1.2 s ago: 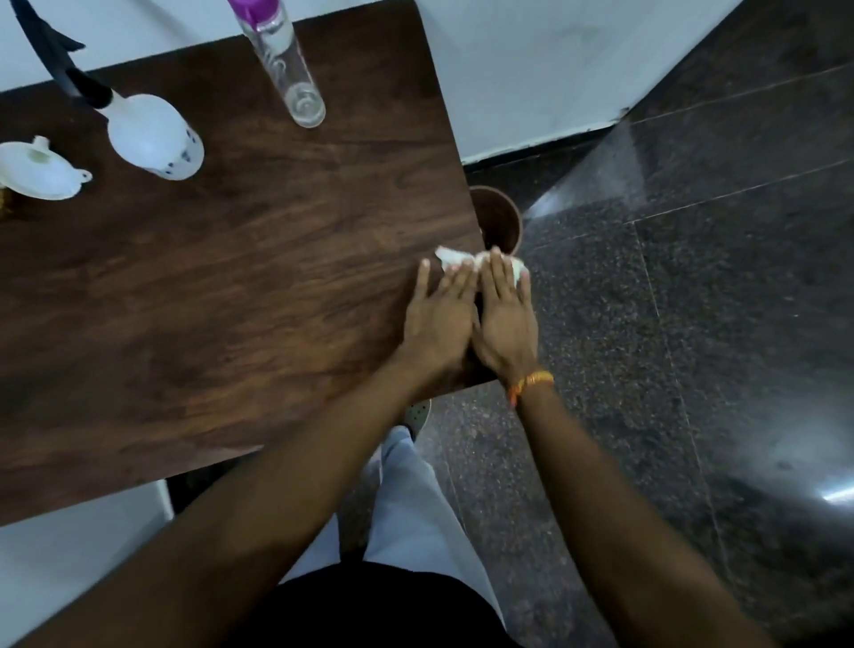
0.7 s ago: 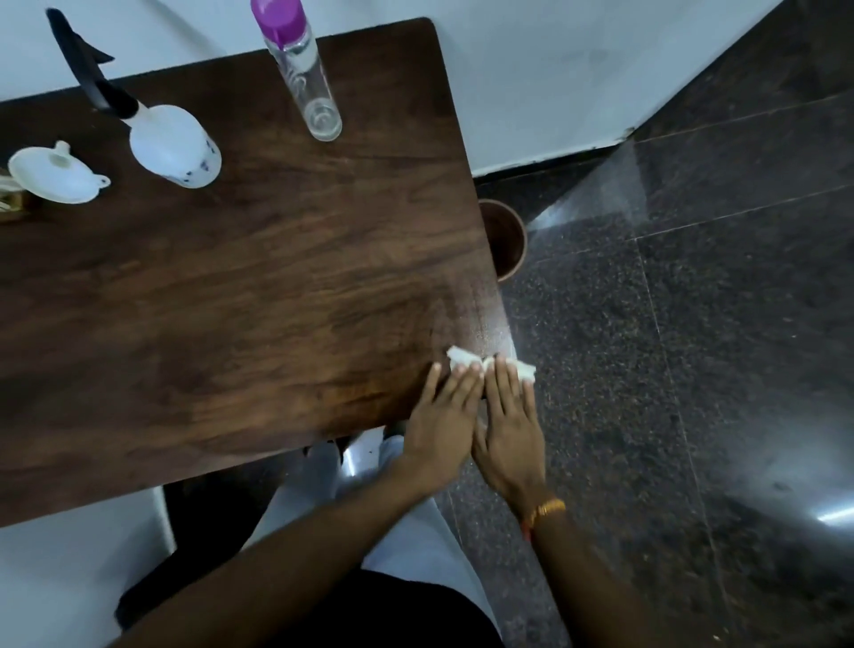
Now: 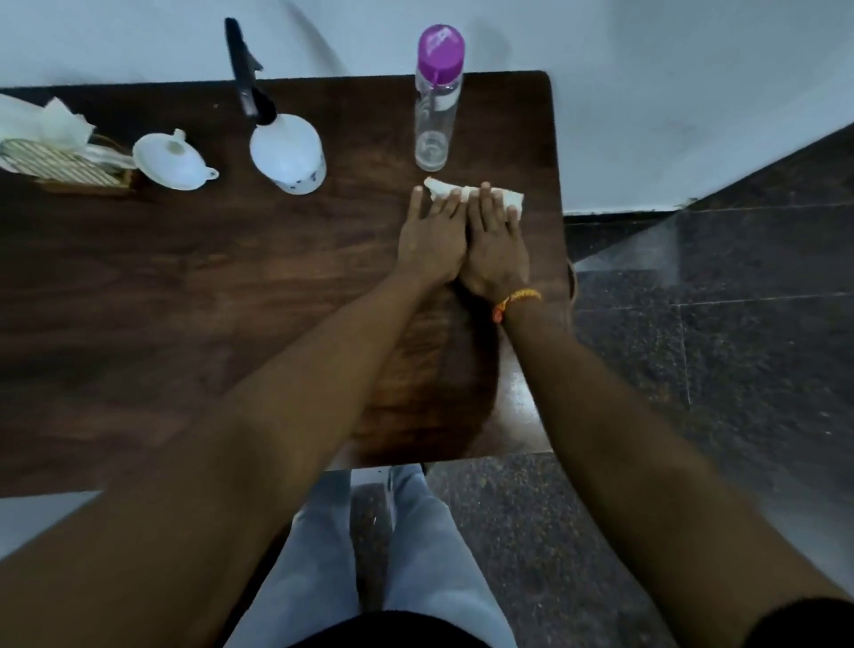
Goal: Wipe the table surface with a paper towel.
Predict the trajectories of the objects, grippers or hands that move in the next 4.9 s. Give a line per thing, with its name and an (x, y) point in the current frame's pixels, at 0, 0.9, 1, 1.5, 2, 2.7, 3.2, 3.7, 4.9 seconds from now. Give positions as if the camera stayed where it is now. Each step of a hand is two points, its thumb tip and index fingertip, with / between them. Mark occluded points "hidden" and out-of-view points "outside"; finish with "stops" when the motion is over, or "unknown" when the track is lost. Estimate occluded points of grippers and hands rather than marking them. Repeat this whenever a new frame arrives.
folded white paper towel: (474, 195) (272, 434) (276, 461) (451, 424) (551, 427) (482, 458) (545, 346) (674, 270) (553, 273)
left hand: (461, 233)/(461, 197) (251, 504)/(257, 453) (253, 535)/(261, 480) (434, 488)/(443, 444) (521, 462)/(531, 420) (462, 461)/(445, 454) (528, 334)/(522, 324) (672, 265)/(662, 261) (554, 279)/(548, 285)
right hand: (457, 245)/(475, 199) (270, 502)/(272, 438) (274, 530)/(275, 463) (460, 480)/(465, 430) (564, 467)/(558, 433) (508, 478)/(497, 464) (576, 368)/(567, 367) (695, 272)/(681, 264) (558, 292)/(558, 289)

